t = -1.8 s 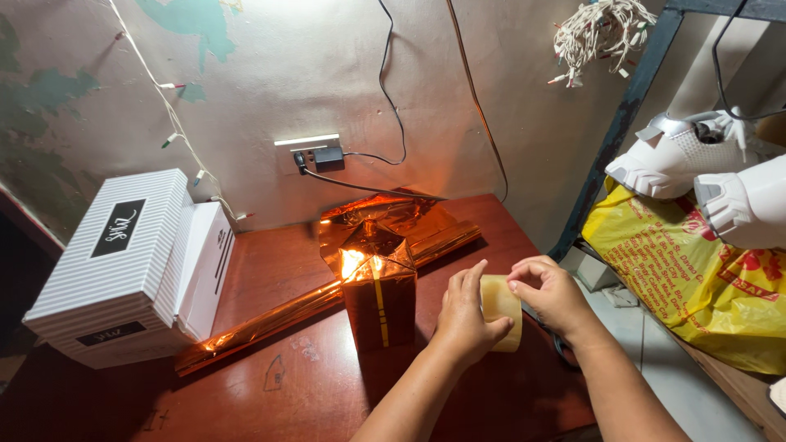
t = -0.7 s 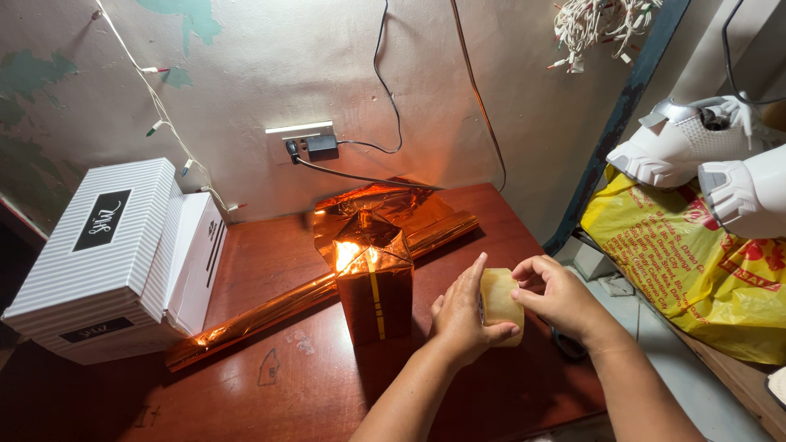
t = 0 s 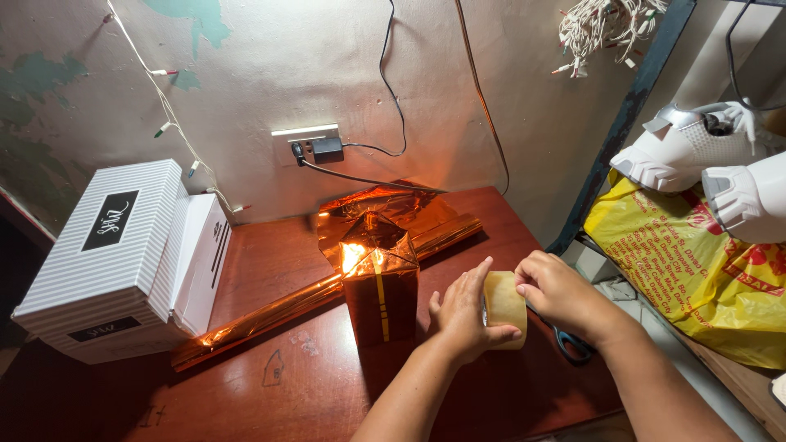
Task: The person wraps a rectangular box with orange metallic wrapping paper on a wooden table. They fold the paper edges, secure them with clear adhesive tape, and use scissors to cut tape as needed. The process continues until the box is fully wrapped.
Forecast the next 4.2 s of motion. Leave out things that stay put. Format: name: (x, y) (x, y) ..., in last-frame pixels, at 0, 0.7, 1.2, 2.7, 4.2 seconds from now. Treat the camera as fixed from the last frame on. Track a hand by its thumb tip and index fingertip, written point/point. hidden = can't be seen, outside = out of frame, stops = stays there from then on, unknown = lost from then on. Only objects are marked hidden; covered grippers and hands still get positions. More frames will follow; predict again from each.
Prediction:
blue-handled scissors: (566, 339) (566, 339) (566, 339) (566, 339) (552, 277)
left hand: (519, 339)/(487, 261) (517, 322)/(487, 254) (500, 337)/(488, 319) (500, 256)/(501, 257) (503, 251)/(503, 252)
right hand: (520, 288)/(523, 285) (524, 297)/(519, 295) (509, 276)/(515, 271) (556, 288)/(558, 287) (569, 302)/(572, 285)

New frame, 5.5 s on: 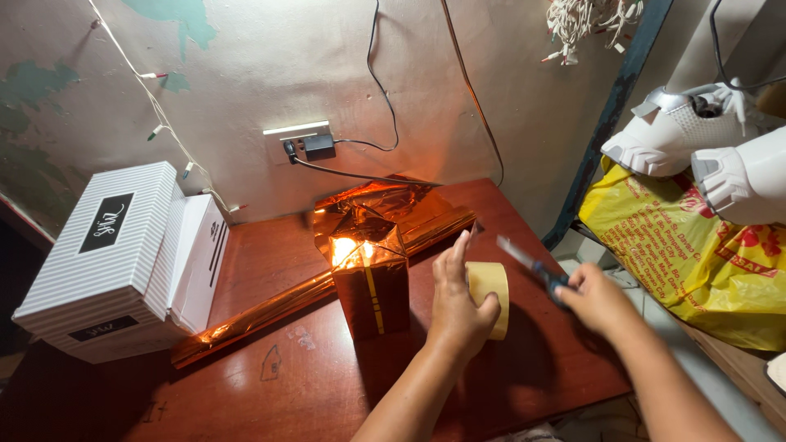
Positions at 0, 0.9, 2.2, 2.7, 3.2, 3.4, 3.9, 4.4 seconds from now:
blue-handled scissors: (540, 271) (536, 306) stops
box wrapped in orange foil: (371, 280) (371, 280) (384, 290) (381, 291) (385, 300) stops
piece of clear tape: (470, 230) (483, 246) (426, 206) (417, 199) (421, 195) (416, 197) (410, 205) (411, 220)
left hand: (490, 296)/(462, 233) (488, 290)/(470, 246) (356, 274)/(351, 243) (361, 279)/(359, 252) (377, 272)/(367, 269) (384, 272)/(376, 273) (383, 270)/(375, 273) (379, 263)/(365, 249)
right hand: (556, 292)/(573, 287) (498, 266)/(494, 233) (402, 268)/(437, 210) (402, 256)/(425, 206) (396, 278)/(431, 202) (400, 273)/(426, 204) (410, 274)/(420, 215) (413, 260)/(422, 220)

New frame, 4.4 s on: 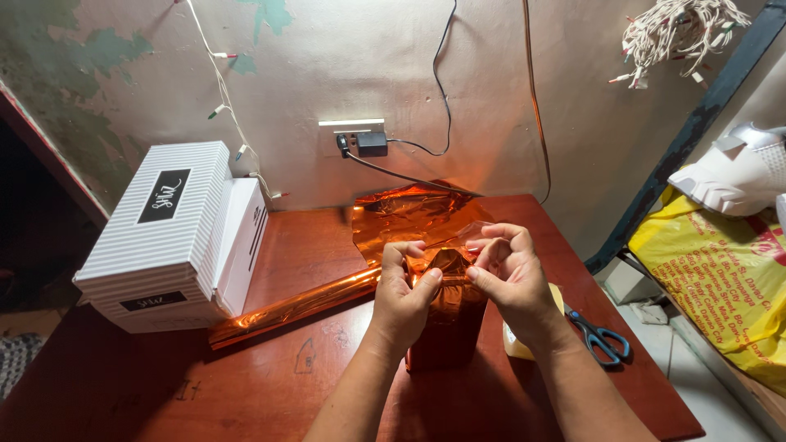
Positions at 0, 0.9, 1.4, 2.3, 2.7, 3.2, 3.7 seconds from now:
left hand: (436, 273)/(422, 256) (439, 285)/(433, 282) (429, 285)/(444, 281) (448, 296)/(442, 269) (449, 298)/(443, 271) (448, 298)/(442, 268) (449, 299)/(440, 259)
right hand: (471, 273)/(484, 233) (461, 260)/(472, 227) (461, 263)/(471, 229) (452, 261)/(459, 268) (448, 275)/(454, 268) (445, 280)/(456, 265) (445, 280)/(456, 256)

